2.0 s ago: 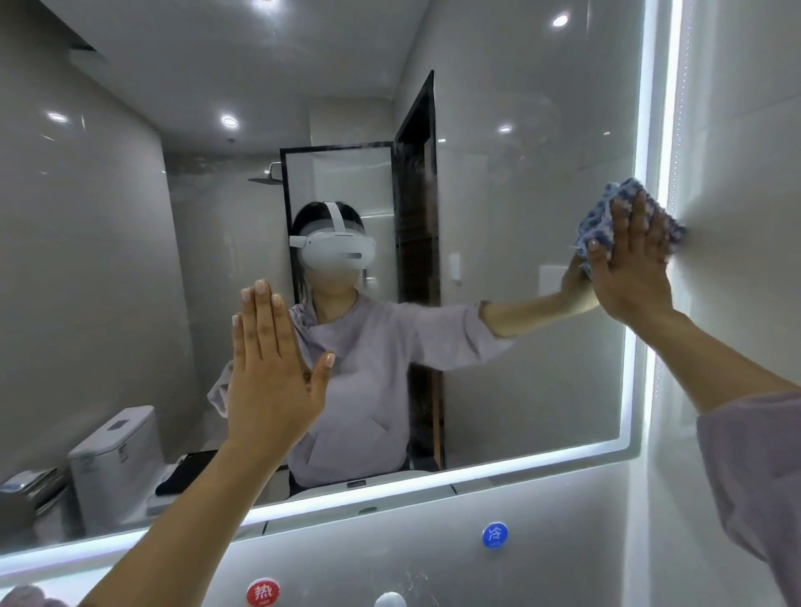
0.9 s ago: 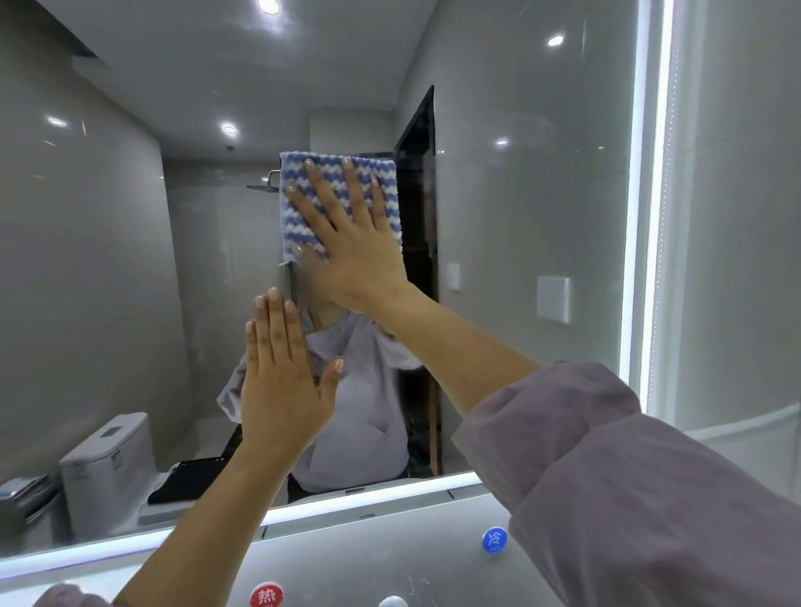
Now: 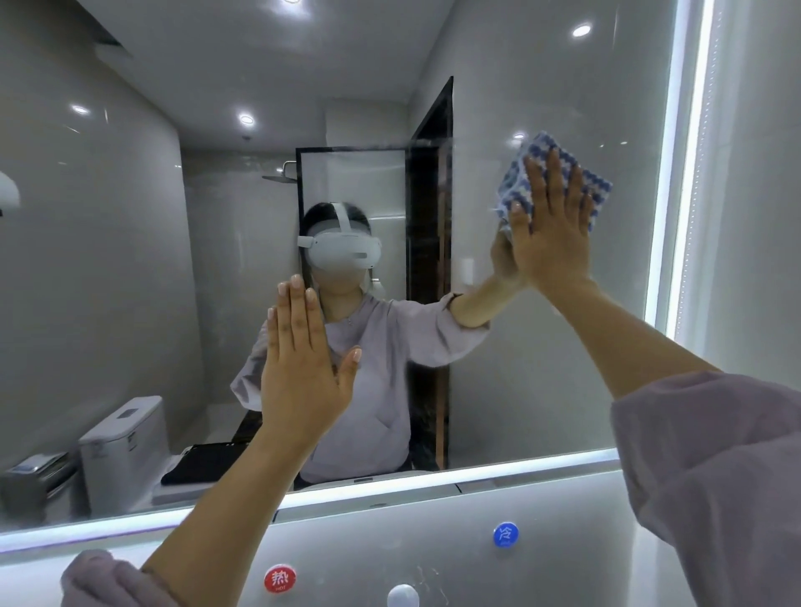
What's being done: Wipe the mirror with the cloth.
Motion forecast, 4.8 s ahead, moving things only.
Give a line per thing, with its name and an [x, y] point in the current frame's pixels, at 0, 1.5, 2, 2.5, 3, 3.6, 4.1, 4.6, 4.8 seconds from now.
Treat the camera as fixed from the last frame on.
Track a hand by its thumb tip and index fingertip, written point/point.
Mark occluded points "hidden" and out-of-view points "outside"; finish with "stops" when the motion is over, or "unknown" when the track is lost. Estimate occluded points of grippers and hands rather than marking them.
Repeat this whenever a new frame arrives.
blue and white zigzag cloth: [553, 189] [446, 278] [566, 248] [510, 232] [395, 203] [464, 183] [525, 180] [526, 181] [538, 183]
left hand: [357, 340]/[301, 288] [356, 341]/[301, 289] [357, 343]/[301, 290] [358, 343]/[302, 288] [360, 341]/[302, 289] [355, 345]/[301, 290] [361, 322]/[306, 267] [396, 273]/[346, 214] [395, 274]/[345, 217]
right hand: [516, 201]/[539, 162] [417, 301]/[417, 258] [535, 262]/[552, 226] [468, 245]/[496, 204] [351, 230]/[359, 176] [426, 211]/[430, 161] [488, 204]/[500, 156] [487, 209]/[499, 158] [501, 210]/[510, 159]

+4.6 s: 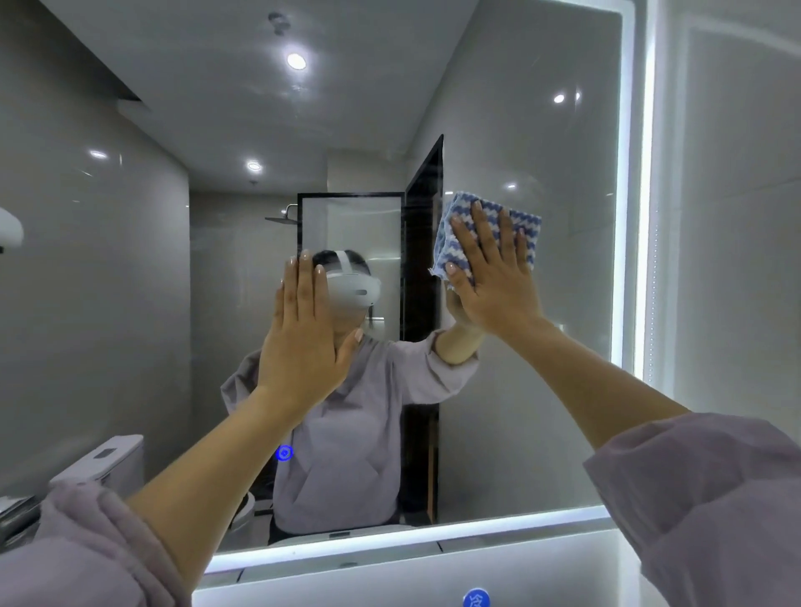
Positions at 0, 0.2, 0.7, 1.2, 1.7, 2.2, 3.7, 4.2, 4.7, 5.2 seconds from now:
blue and white zigzag cloth: [486, 239] [498, 241] [585, 234] [544, 210] [372, 165] [337, 164] [343, 199] [469, 197] [451, 217] [389, 257]
right hand: [449, 263]/[461, 217] [464, 264]/[472, 218] [554, 241]/[575, 207] [505, 207]/[538, 172] [327, 189]/[340, 135] [306, 191]/[302, 138] [310, 225]/[310, 174] [439, 211]/[448, 168] [416, 228]/[435, 184] [360, 280]/[358, 236]

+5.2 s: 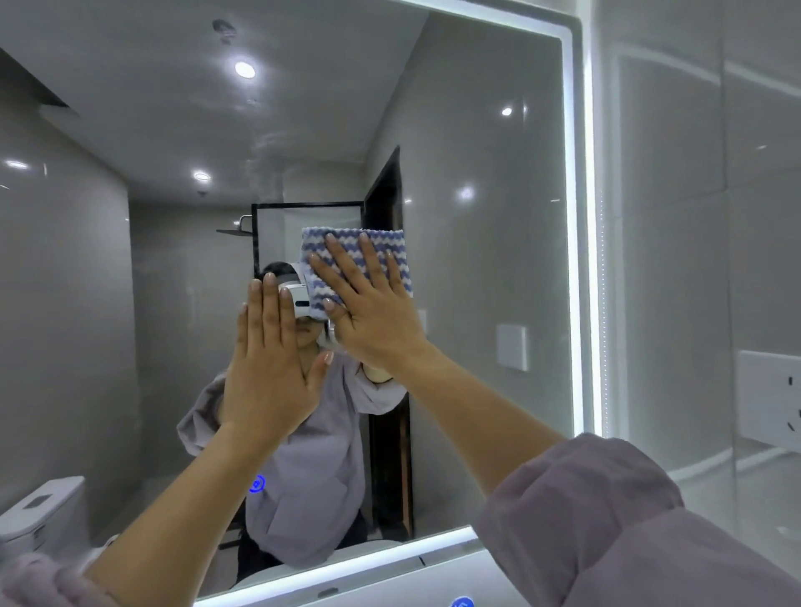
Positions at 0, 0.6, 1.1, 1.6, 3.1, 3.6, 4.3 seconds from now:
blue and white zigzag cloth: [357, 272] [443, 265] [507, 256] [553, 262] [571, 436] [568, 474] [449, 512]
left hand: [329, 345]/[279, 286] [329, 347]/[277, 287] [341, 340]/[281, 279] [424, 379]/[375, 316] [428, 389]/[377, 324] stops
right hand: [328, 297]/[323, 252] [417, 284]/[420, 242] [483, 274]/[484, 233] [530, 276]/[530, 237] [548, 454]/[557, 415] [545, 492]/[559, 451] [427, 540]/[421, 492]

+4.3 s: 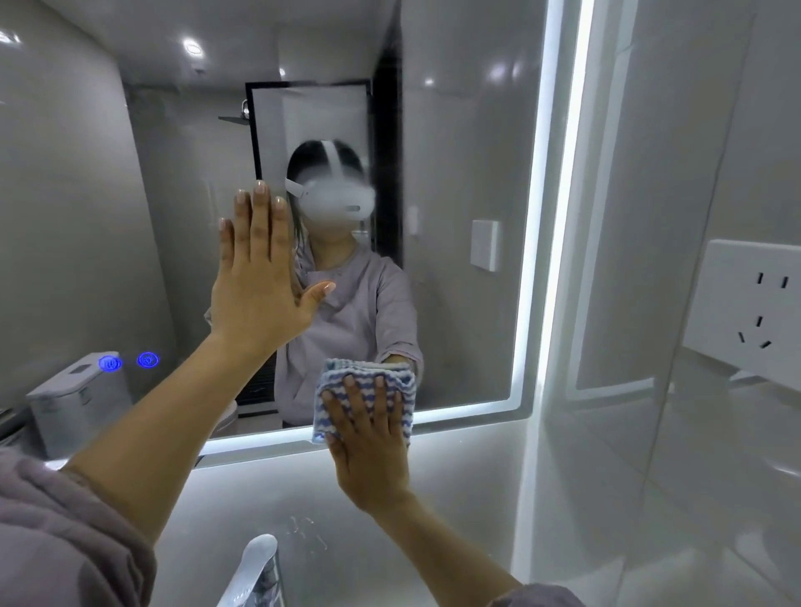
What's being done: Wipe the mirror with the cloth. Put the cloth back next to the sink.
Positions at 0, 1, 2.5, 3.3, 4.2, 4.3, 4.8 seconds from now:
blue and white zigzag cloth: [364, 402] [501, 354] [521, 103] [412, 103] [406, 538] [406, 602] outside
left hand: [334, 276]/[274, 195] [333, 276]/[274, 194] [332, 271]/[271, 197] [332, 270]/[271, 197] [337, 542]/[343, 529] [341, 597]/[355, 588] outside
right hand: [337, 424]/[337, 381] [468, 377]/[484, 332] [478, 113]/[511, 65] [368, 127]/[379, 74] [421, 481]/[374, 489] [430, 569]/[364, 542] outside

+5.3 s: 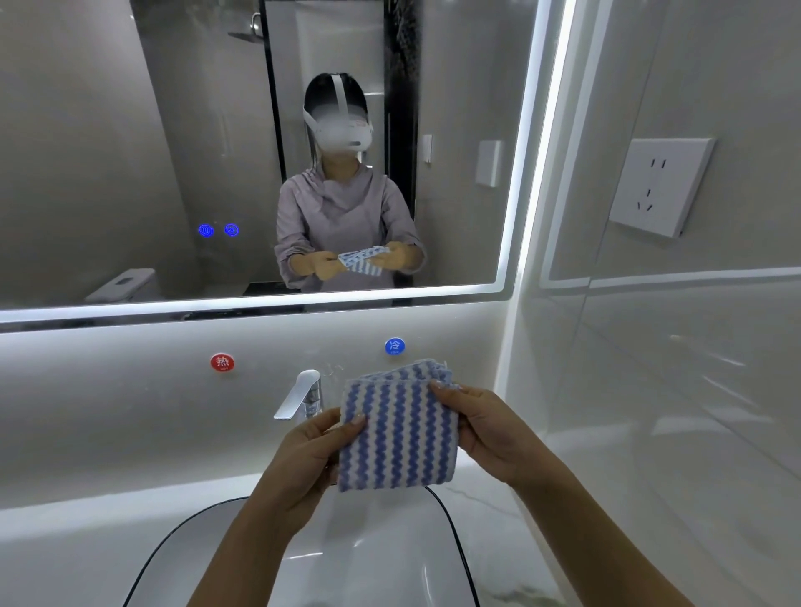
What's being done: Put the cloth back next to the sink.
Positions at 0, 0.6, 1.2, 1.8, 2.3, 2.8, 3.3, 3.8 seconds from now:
blue and white zigzag cloth: [398, 427] [383, 437] [425, 471] [479, 473] [486, 488] [477, 507] [473, 501] [473, 512]
left hand: [363, 424]/[373, 415] [351, 428]/[353, 407] [390, 455]/[394, 436] [452, 455]/[453, 448] [462, 469]/[461, 468] [448, 491]/[444, 487] [470, 510]/[441, 484] [476, 544]/[449, 509]
right hand: [432, 386]/[414, 393] [418, 433]/[406, 421] [461, 452]/[447, 444] [506, 462]/[495, 458] [505, 481]/[502, 490] [495, 497]/[490, 502] [486, 507]/[490, 478] [484, 522]/[494, 496]

